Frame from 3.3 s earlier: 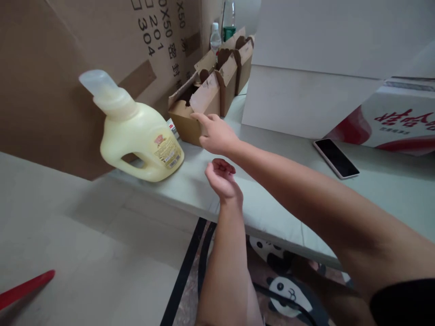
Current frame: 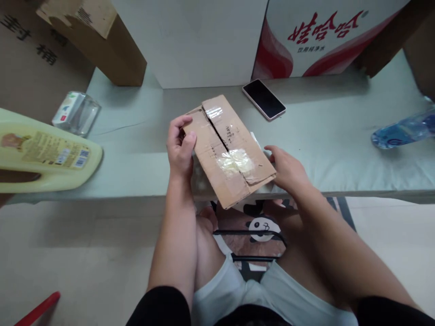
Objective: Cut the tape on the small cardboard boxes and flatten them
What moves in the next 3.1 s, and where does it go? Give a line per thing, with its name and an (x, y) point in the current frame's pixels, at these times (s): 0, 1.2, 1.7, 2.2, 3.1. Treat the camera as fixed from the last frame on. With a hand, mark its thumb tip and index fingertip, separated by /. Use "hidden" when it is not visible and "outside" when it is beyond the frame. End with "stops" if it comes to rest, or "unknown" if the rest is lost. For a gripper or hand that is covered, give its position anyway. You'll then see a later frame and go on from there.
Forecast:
small brown cardboard box: (228, 152) (238, 147) (240, 148) (232, 144) (244, 150)
white utility knife: (257, 143) hidden (290, 186) (344, 164) hidden
left hand: (193, 131)/(191, 119) (202, 125)/(198, 120) (204, 128)/(200, 121) (184, 122)/(184, 119) (171, 122)/(189, 127)

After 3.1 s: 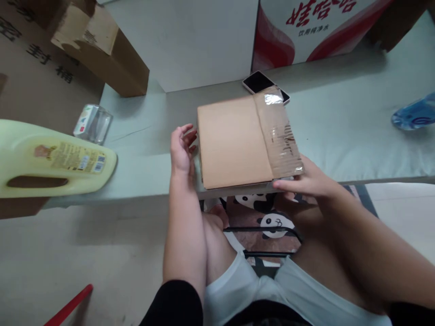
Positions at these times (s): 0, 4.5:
small brown cardboard box: (246, 143) outside
left hand: (173, 122)/(191, 126) (159, 124)/(165, 124)
right hand: (269, 185)/(262, 158) (409, 16)/(396, 25)

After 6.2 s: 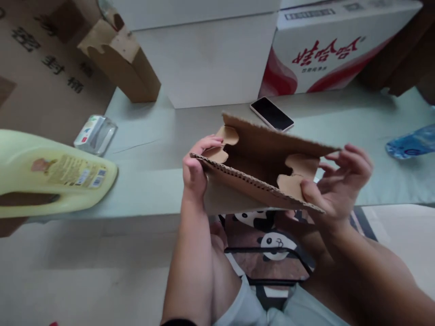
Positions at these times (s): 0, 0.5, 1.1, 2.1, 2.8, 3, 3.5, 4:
small brown cardboard box: (262, 170) (289, 167) (268, 129) (273, 190) (262, 186) stops
white utility knife: (309, 174) (309, 174) (309, 174) (309, 174) (298, 168) (427, 154) (355, 228) (347, 233)
left hand: (183, 162)/(219, 149) (225, 148)/(231, 140) (194, 141)/(207, 139) (208, 155)/(203, 137) (214, 154)/(220, 149) stops

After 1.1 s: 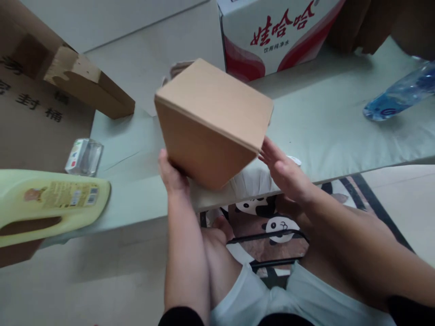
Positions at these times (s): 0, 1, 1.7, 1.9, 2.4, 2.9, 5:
small brown cardboard box: (212, 125) (217, 182) (225, 178) (226, 175) (226, 176) (227, 176) (229, 146)
white utility knife: (292, 160) (292, 160) (272, 153) (353, 120) (297, 204) (293, 210) hidden
left hand: (160, 148)/(175, 143) (167, 160)/(163, 144) (178, 157)/(184, 151) (179, 156)/(185, 151) (178, 155)/(185, 150) (178, 157)/(185, 150) (138, 156)/(174, 152)
right hand: (272, 163)/(251, 137) (254, 191)/(239, 161) (272, 158)/(266, 140) (325, 139)/(322, 124) (261, 201)/(261, 201) (259, 200)/(258, 204) (256, 184)/(260, 149)

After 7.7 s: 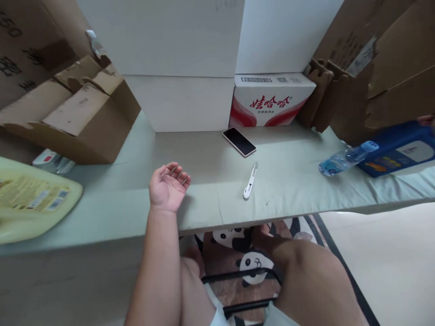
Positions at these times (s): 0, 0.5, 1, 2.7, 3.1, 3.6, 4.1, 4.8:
small brown cardboard box: (75, 125) (75, 125) (75, 125) (226, 180) (221, 187) (225, 187) (226, 193) (230, 201)
left hand: (165, 167)/(173, 166) (163, 165)/(171, 164) (141, 174)/(145, 175) (156, 171)/(174, 170) (203, 163)/(199, 154) (204, 178)/(209, 172) (208, 193)/(209, 189) (221, 203)/(219, 198)

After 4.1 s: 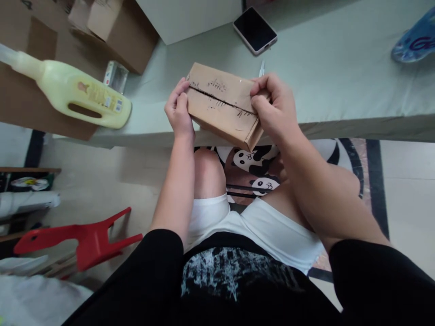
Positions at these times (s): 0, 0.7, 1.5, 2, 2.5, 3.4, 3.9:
small brown cardboard box: (223, 105) (223, 111) (224, 119) (248, 107) (234, 87) (213, 132) (226, 128)
white utility knife: (262, 72) (262, 72) (262, 72) (262, 72) (262, 72) (262, 72) (260, 86)
left hand: (181, 86)/(186, 86) (187, 92)/(192, 92) (191, 100)/(191, 91) (195, 97)/(198, 92) (174, 107)/(179, 102) (170, 114)/(164, 95) (175, 105)/(176, 101)
right hand: (248, 96)/(251, 98) (256, 115)/(262, 113) (265, 82)/(263, 90) (272, 89)/(276, 83) (245, 140)/(241, 124) (211, 147)/(207, 142) (245, 112)/(249, 105)

